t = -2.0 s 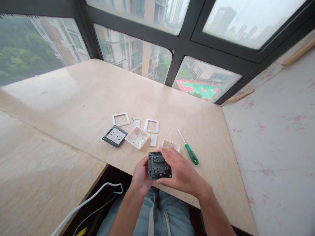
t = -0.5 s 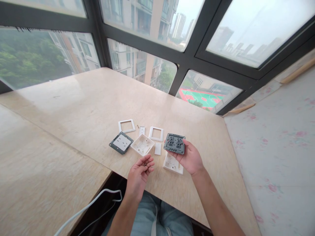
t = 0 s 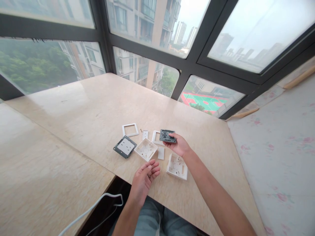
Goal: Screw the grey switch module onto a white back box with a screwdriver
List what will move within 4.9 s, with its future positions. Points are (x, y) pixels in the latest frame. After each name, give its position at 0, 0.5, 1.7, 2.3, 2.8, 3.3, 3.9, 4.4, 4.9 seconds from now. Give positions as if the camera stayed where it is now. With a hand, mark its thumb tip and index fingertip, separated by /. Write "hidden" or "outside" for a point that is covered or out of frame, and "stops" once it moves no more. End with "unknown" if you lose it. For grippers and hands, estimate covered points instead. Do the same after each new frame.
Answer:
grey switch module: (168, 136) (161, 131) (149, 121) stops
white back box: (177, 167) (177, 167) (177, 167) (177, 167) (178, 167) (168, 153) (160, 147) stops
green-handled screwdriver: (204, 171) (204, 171) (204, 171) (204, 171) (204, 171) (204, 171) (204, 171) (202, 165) (191, 171)
small metal screw: hidden hidden hidden hidden hidden (133, 164) (140, 156) (149, 164) (148, 162)
left hand: (153, 166)/(154, 161) (152, 164)/(154, 161) (150, 167)/(150, 164) (141, 160)/(143, 160) (137, 161)/(140, 155) (128, 165)/(131, 159) (131, 164)/(136, 158) (139, 170)/(136, 162) (144, 163)/(145, 164)
right hand: (169, 134)/(168, 132) (161, 130)/(162, 127) unknown

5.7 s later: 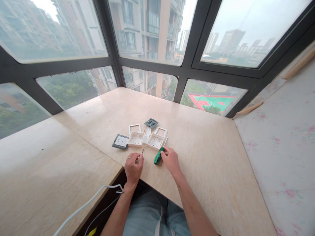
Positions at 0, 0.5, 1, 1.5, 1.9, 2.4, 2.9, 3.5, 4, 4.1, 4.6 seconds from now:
white back box: (156, 142) (156, 142) (156, 142) (156, 142) (156, 142) (156, 142) (156, 142) (156, 142) (156, 142) (158, 140) (160, 135)
left hand: (141, 155)/(141, 157) (135, 154)/(136, 157) (197, 179)/(200, 182) (189, 178)/(190, 182) (191, 182)/(195, 184) (194, 183)/(198, 186) (191, 188)/(193, 192) (157, 144)/(156, 148) (154, 148)/(159, 131) (153, 149)/(159, 132) (158, 143)/(156, 124)
right hand: (163, 152)/(160, 151) (202, 171)/(199, 170) (240, 189)/(232, 188) (237, 189)/(239, 192) (232, 188)/(233, 190) (231, 193)/(229, 192) (230, 193)/(228, 192) stops

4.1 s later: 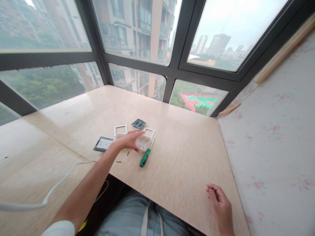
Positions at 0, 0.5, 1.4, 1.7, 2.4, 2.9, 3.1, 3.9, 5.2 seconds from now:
white back box: (143, 142) (144, 137) (183, 172) (183, 172) (182, 172) (183, 176) (184, 173) (184, 175) (184, 176)
left hand: (139, 151)/(145, 133) (143, 145)/(142, 125) (181, 185)/(184, 157) (181, 188)/(181, 155) (177, 184)/(176, 158) (174, 184)/(180, 160) (171, 174)/(177, 158) (176, 185)/(179, 161) (176, 184)/(178, 168)
right hand: (209, 188)/(207, 187) (209, 189)/(207, 187) (210, 187)/(207, 186) (211, 188)/(207, 187) (210, 188)/(207, 186) (205, 187)/(202, 183) (200, 191)/(197, 176) (201, 192)/(195, 184) (191, 155)/(190, 152)

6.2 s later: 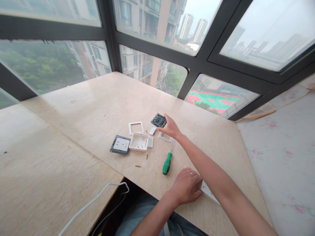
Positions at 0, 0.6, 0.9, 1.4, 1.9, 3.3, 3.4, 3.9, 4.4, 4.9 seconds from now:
grey switch module: (159, 121) (202, 148) (228, 167) (259, 191) (251, 187) (216, 190) stops
white back box: hidden (212, 187) (212, 186) (213, 186) (213, 186) (213, 192) stops
right hand: (157, 129)/(163, 114) (199, 159)/(206, 141) (227, 179)/(232, 160) (284, 210)/(249, 180) (273, 198)/(237, 175) (220, 204)/(224, 180) (220, 205)/(224, 180) (219, 206)/(223, 183) (219, 205)/(221, 184) (219, 205)/(220, 184)

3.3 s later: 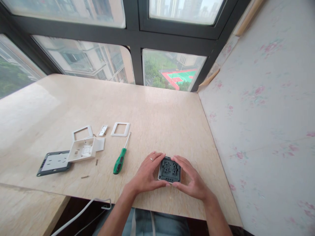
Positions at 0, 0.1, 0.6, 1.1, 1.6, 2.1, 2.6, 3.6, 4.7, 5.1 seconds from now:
left hand: (169, 187)/(166, 154) (169, 186)/(166, 154) (171, 190)/(166, 156) (169, 182)/(166, 156) (167, 181)/(164, 155) (165, 173)/(164, 157) (165, 172)/(167, 159) (166, 174)/(167, 160) (156, 168)/(159, 153) (115, 176)/(116, 168)

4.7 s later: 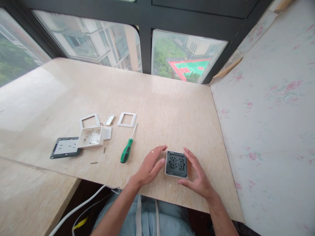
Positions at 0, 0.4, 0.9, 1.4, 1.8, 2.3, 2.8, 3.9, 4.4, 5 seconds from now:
grey switch module: (176, 164) (176, 164) (176, 164) (176, 164) (176, 164) (180, 165) (180, 166) (181, 166) (184, 173) (177, 164)
white back box: (176, 166) (176, 166) (176, 166) (176, 166) (176, 166) (179, 167) (179, 168) (181, 169) (179, 167) (177, 165)
small metal screw: (94, 163) (94, 163) (94, 163) (97, 163) (133, 157) hidden hidden hidden hidden hidden
left hand: (163, 160)/(167, 147) (123, 165)/(123, 158) (91, 165)/(95, 157) (97, 166)/(99, 160) (131, 157)/(133, 151) (182, 162)/(187, 165) (183, 158)/(187, 160) (183, 162)/(186, 165) (187, 168)/(185, 167) (176, 175)/(176, 148)

